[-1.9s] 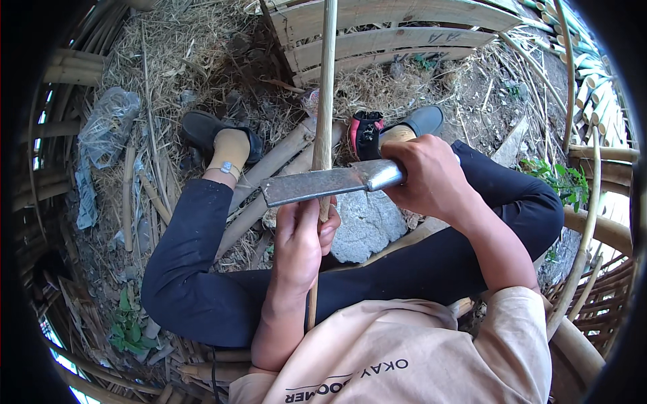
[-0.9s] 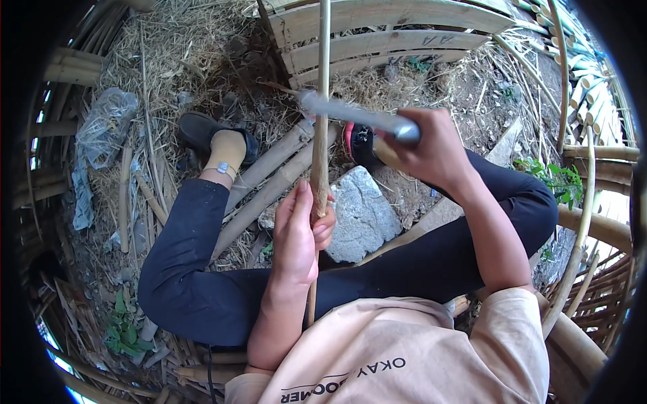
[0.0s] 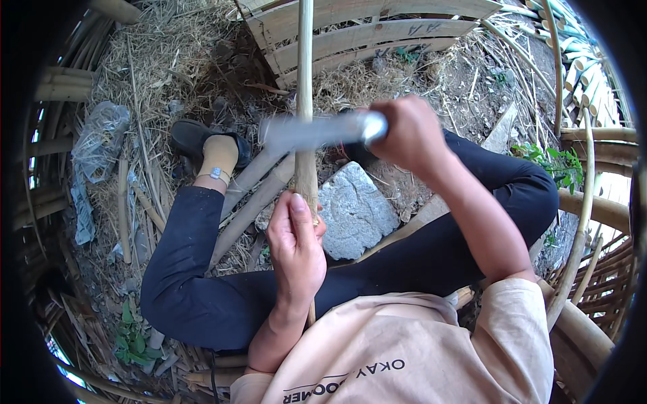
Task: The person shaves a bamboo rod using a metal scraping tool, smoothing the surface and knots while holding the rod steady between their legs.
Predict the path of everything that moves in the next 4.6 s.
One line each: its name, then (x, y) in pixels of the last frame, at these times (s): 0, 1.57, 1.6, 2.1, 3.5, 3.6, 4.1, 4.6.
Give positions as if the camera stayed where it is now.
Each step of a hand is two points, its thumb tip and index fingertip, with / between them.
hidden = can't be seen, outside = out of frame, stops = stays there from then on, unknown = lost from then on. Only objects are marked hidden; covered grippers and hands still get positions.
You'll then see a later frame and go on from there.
thin bamboo rod: (306, 172) (317, 168) (319, 168) (311, 157) (303, 177) (321, 166) (297, 166) (304, 183)
broad metal knife: (334, 130) (392, 57) (386, 63) (330, 173) (330, 141) (373, 42) (310, 191) (344, 94)
left hand: (296, 194)/(318, 205) (308, 189)/(324, 199) (309, 186)/(325, 199) (298, 182)/(326, 190) (289, 186)/(315, 201) (302, 187)/(327, 204) (287, 192)/(310, 200) (288, 192)/(318, 204)
right hand: (376, 126)/(371, 115) (415, 73)/(411, 60) (409, 82)/(404, 69) (372, 160)/(367, 148) (365, 112)/(368, 107) (396, 78)/(398, 68) (355, 167)/(354, 158) (376, 123)/(374, 113)

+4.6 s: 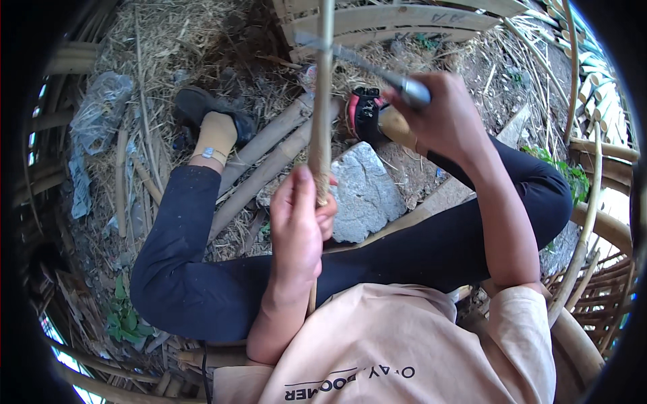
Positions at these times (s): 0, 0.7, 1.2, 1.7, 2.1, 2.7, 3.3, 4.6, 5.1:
thin bamboo rod: (319, 157) (347, 155) (337, 152) (326, 115) (338, 111) (335, 139) (338, 125) (343, 154) (348, 147)
broad metal knife: (369, 69) (371, 127) (363, 123) (349, 133) (356, 134) (384, 109) (362, 145) (367, 122) (462, 41)
left hand: (302, 165)/(333, 180) (326, 152)/(351, 170) (319, 149)/(345, 167) (310, 152)/(337, 165) (319, 156)/(344, 172) (316, 157)/(346, 171) (324, 170)/(344, 181) (332, 164)/(347, 180) (333, 163)/(357, 176)
right hand: (400, 103)/(398, 92) (400, 116)/(405, 111) (390, 99)/(398, 99) (381, 115)/(397, 117) (383, 98)/(403, 105) (421, 115)/(419, 102) (395, 120)/(396, 110) (394, 97)/(404, 99) (456, 70)/(462, 63)

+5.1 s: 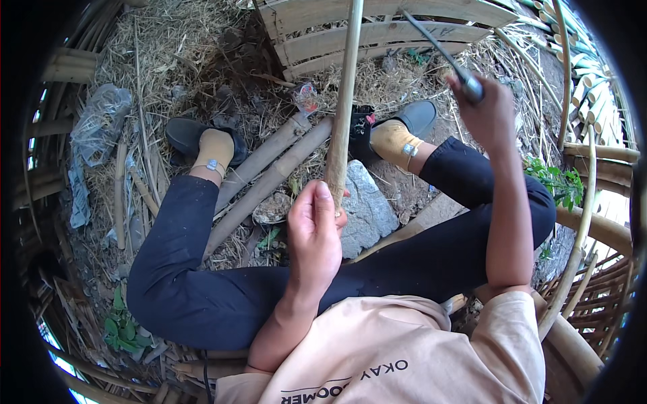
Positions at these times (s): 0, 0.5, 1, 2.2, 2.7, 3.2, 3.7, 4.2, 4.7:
thin bamboo rod: (336, 170) (329, 142) (333, 164) (342, 184) (380, 172) (331, 144) (357, 176) (335, 167) (355, 174)
broad metal knife: (448, 57) (356, 157) (424, 80) (380, 151) (414, 71) (349, 161) (396, 54) (351, 134) (387, 98)
left hand: (322, 185)/(345, 197) (316, 188)/(334, 197) (316, 186)/(341, 193) (327, 188)/(354, 197) (358, 199)/(372, 218) (311, 182)/(334, 191) (335, 192)/(355, 201) (320, 184)/(343, 195) (342, 197)/(361, 202)
right hand: (442, 87)/(449, 79) (387, 142)/(389, 134) (429, 103)/(428, 93) (406, 143)/(417, 137) (428, 87)/(430, 86) (388, 146)/(389, 138) (422, 80)/(421, 72) (400, 130)/(397, 121) (413, 119)/(408, 111)

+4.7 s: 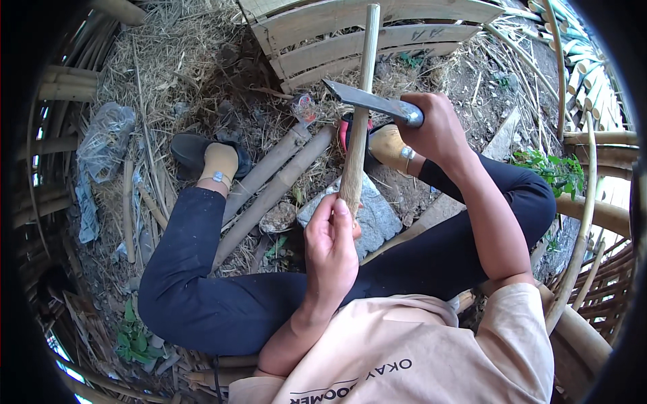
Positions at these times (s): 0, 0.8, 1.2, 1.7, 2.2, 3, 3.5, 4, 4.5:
thin bamboo rod: (352, 180) (384, 187) (382, 190) (340, 181) (340, 176) (327, 181) (329, 168) (347, 173) (330, 171)
broad metal knife: (379, 104) (426, 74) (440, 46) (358, 148) (421, 35) (353, 149) (395, 102) (369, 93) (336, 142)
left hand: (341, 201)/(359, 206) (367, 213)/(382, 223) (362, 213)/(379, 221) (331, 203)/(344, 211) (330, 200)/(345, 205) (319, 199)/(333, 203) (314, 196)/(329, 194) (337, 199)/(347, 211) (324, 191)/(339, 196)
right hand: (405, 123)/(400, 115) (430, 91)/(431, 85) (436, 65)/(440, 67) (392, 138)/(393, 133) (441, 72)/(439, 59) (391, 125)/(397, 124) (402, 121)/(419, 123) (402, 108)/(399, 99) (385, 150)/(378, 141)

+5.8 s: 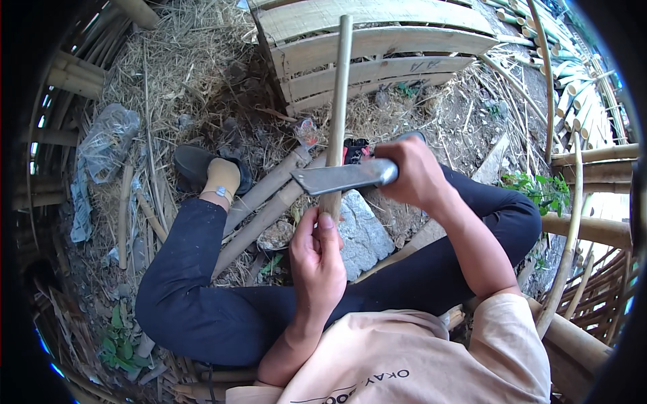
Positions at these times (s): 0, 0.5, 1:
thin bamboo rod: (331, 198) (352, 158) (345, 192)
broad metal knife: (352, 177) (368, 177) (369, 154)
left hand: (327, 213)/(340, 220) (340, 218)/(351, 224) (342, 218)/(350, 222)
right hand: (378, 171)/(383, 164) (385, 162)/(391, 154) (390, 150)/(394, 147)

